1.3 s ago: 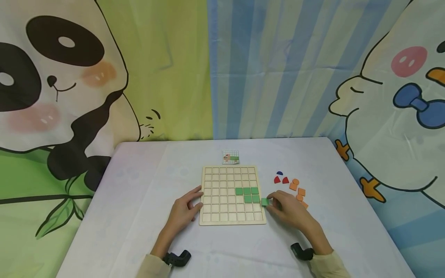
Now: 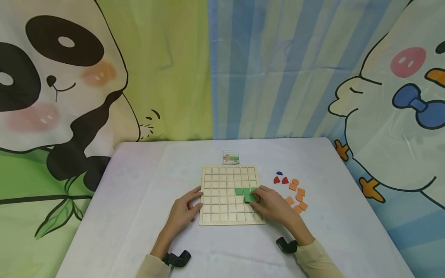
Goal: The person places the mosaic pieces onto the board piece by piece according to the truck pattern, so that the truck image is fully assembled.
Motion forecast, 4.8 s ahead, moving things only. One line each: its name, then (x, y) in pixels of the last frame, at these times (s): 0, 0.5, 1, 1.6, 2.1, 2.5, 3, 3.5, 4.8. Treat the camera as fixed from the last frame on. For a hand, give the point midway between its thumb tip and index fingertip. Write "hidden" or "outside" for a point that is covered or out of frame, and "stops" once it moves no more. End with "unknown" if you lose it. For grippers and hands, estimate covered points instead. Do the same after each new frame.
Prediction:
green square tile: (249, 198) (243, 199) stops
right hand: (249, 202) (243, 203) (240, 202) (239, 202) (239, 202) (239, 202) (255, 201) (273, 200) (275, 199)

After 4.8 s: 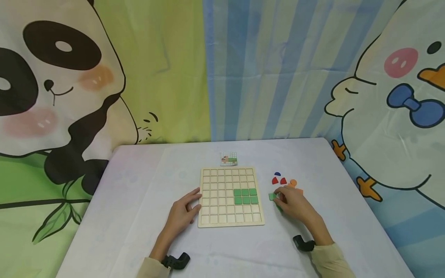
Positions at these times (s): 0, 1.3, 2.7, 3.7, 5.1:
green square tile: (273, 197) (264, 193) (244, 192) (232, 192) (229, 193)
right hand: (273, 200) (264, 198) (240, 196) (231, 195) (235, 195)

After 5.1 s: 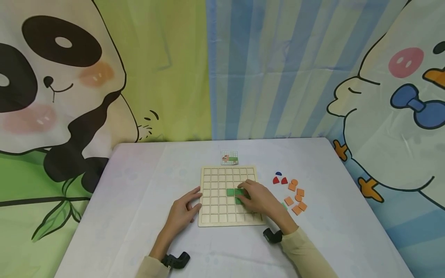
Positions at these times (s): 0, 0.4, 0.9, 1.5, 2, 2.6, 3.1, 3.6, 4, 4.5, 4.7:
green square tile: (284, 206) (284, 206) (284, 206) (284, 206) (282, 207) (280, 206) (274, 202) (261, 200) (250, 200) (239, 200) (236, 199)
right hand: (236, 195) (250, 196) (268, 201) (281, 206) (284, 209) (282, 209) (276, 206) (262, 204) (251, 204) (239, 203) (236, 203)

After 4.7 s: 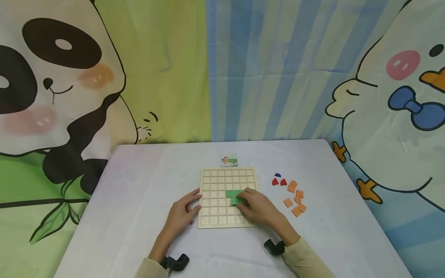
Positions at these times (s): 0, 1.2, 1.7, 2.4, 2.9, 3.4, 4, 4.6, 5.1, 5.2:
orange square tile: (291, 188) (291, 188) (291, 188) (291, 188) (291, 188) (291, 188) (291, 187) (290, 188) (278, 190) (274, 190)
right hand: (235, 205) (230, 204) (236, 201) (271, 190) (288, 190) (294, 192) (294, 192) (292, 193) (279, 193) (275, 193)

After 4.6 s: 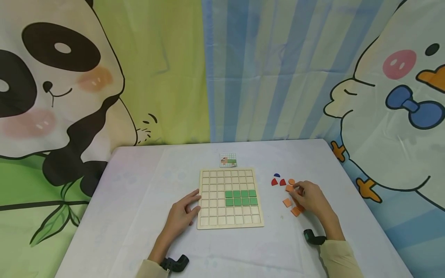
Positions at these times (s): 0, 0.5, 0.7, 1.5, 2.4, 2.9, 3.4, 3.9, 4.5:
orange square tile: (289, 188) (277, 190) (273, 190) (251, 195) (233, 201) (226, 201) (222, 202) stops
right hand: (291, 193) (278, 193) (274, 193) (252, 199) (233, 205) (226, 205) (222, 206) stops

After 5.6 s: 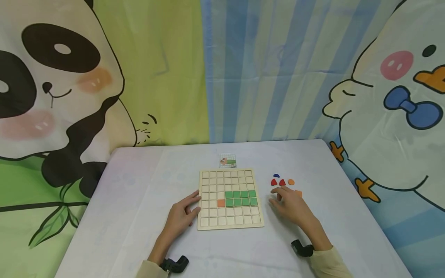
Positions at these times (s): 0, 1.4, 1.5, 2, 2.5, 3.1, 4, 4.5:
orange square tile: hidden (287, 203) (287, 203) (286, 202) (280, 199) (268, 196) (245, 197) (233, 200)
right hand: (269, 200) (288, 210) (288, 210) (287, 207) (281, 203) (268, 200) (245, 202) (233, 203)

